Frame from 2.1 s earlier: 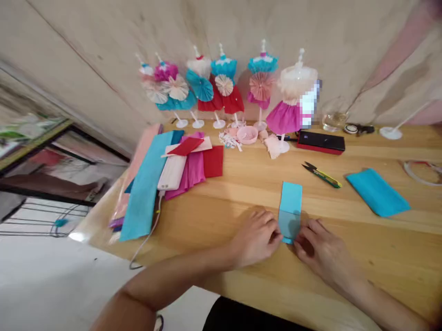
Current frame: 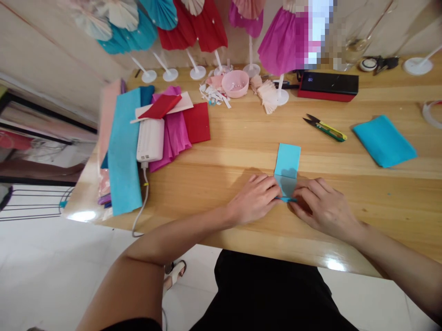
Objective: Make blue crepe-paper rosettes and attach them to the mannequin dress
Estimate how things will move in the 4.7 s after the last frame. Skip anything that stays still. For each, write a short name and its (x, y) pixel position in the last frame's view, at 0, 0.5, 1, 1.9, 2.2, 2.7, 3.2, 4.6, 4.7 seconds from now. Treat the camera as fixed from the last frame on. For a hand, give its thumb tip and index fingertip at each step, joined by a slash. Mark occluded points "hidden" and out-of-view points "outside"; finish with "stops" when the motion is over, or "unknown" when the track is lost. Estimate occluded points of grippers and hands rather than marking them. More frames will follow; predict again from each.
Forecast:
left hand: (282, 202)/(279, 199) (283, 200)/(284, 195) (282, 200)/(281, 198) (280, 195)/(274, 197) (278, 192)/(271, 195) (283, 197)/(278, 196) (284, 203)/(281, 196) (278, 197)/(273, 198) (279, 197)/(273, 198)

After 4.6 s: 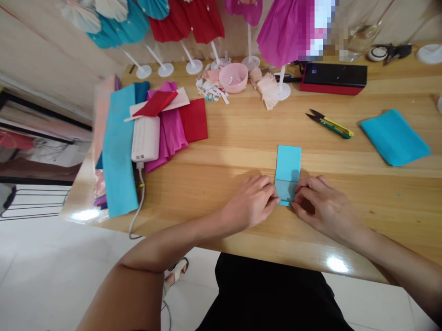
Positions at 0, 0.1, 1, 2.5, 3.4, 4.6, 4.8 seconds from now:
left hand: (280, 199)/(275, 200) (280, 199)/(275, 200) (287, 206)/(282, 202) (284, 207)/(286, 201) (285, 207)/(283, 203) (283, 204)/(272, 201) (282, 203)/(272, 202)

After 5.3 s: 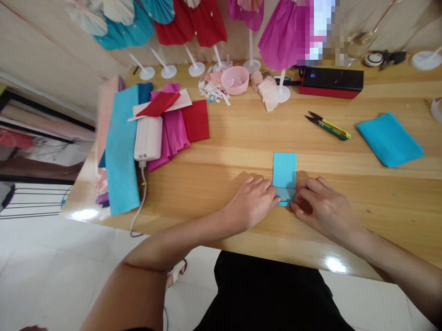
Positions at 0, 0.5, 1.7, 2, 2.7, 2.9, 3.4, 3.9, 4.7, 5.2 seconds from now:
left hand: (281, 199)/(270, 198) (288, 210)/(280, 198) (283, 209)/(275, 207) (285, 209)/(276, 205) (281, 204)/(272, 203) (281, 205)/(270, 202) (281, 206)/(277, 202) (282, 207)/(281, 201) (278, 206)/(273, 208) (280, 206)/(275, 204)

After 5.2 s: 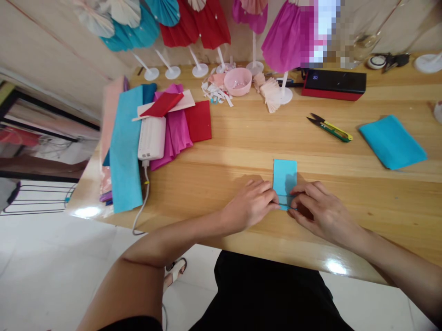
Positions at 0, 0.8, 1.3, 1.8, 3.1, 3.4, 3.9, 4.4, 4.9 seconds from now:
small light-blue crepe-paper strip: (285, 185) (286, 184) (287, 185) (288, 186) (285, 186) (285, 185) (299, 170) (324, 150) (323, 137)
left hand: (281, 207)/(276, 205) (277, 202)/(272, 202) (280, 204)/(276, 204) (282, 210)/(280, 204) (284, 209)/(278, 208) (285, 203)/(291, 191) (294, 178)/(300, 170) (329, 120)/(323, 114) (343, 169)/(330, 164)
right hand: (294, 210)/(296, 208) (293, 206)/(296, 205) (293, 208)/(295, 207) (292, 211)/(291, 210) (291, 212)/(292, 207) (295, 208)/(292, 207) (316, 186)/(312, 186) (355, 164)/(340, 168) (332, 166)/(328, 165)

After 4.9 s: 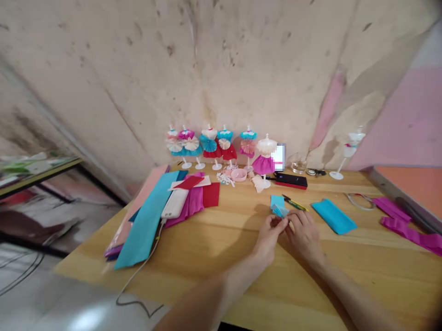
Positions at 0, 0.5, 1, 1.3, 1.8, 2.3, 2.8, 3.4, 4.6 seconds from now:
small light-blue crepe-paper strip: (278, 206) (271, 211) (275, 213) stops
yellow-green thread snips: (296, 203) (296, 203) (296, 203) (296, 203) (292, 204) (299, 206) (291, 222) (293, 220) (294, 218)
left hand: (287, 221)/(286, 221) (280, 223)/(281, 221) (279, 224)/(281, 222) (276, 220)/(278, 222) (276, 219)/(277, 220) (275, 218)/(277, 217) (274, 218)/(267, 209) (282, 224)/(271, 211) (282, 225)/(282, 223)
right hand: (287, 222)/(285, 223) (284, 227)/(283, 225) (284, 229)/(281, 227) (291, 220)/(287, 215) (301, 212)/(297, 203) (306, 212)/(303, 208) (277, 229)/(280, 226) (282, 225)/(284, 230) (285, 225)/(291, 233)

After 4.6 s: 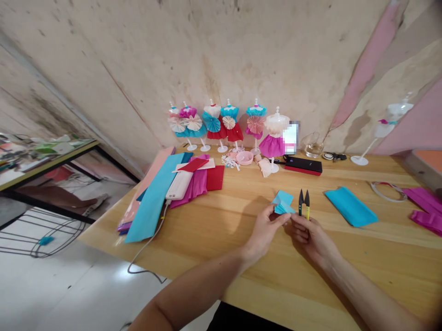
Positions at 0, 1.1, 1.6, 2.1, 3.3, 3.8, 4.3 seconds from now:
yellow-green thread snips: (304, 206) (312, 208) (301, 212) (295, 213) stops
left hand: (290, 214)/(289, 212) (280, 202)/(276, 202) (276, 200)/(274, 198) (282, 206)/(282, 203) (282, 206)/(281, 206) (284, 208)/(283, 205) (286, 210)/(286, 205)
right hand: (293, 215)/(300, 224) (311, 203)/(306, 218) (302, 206)/(310, 227) (297, 208)/(304, 228) stops

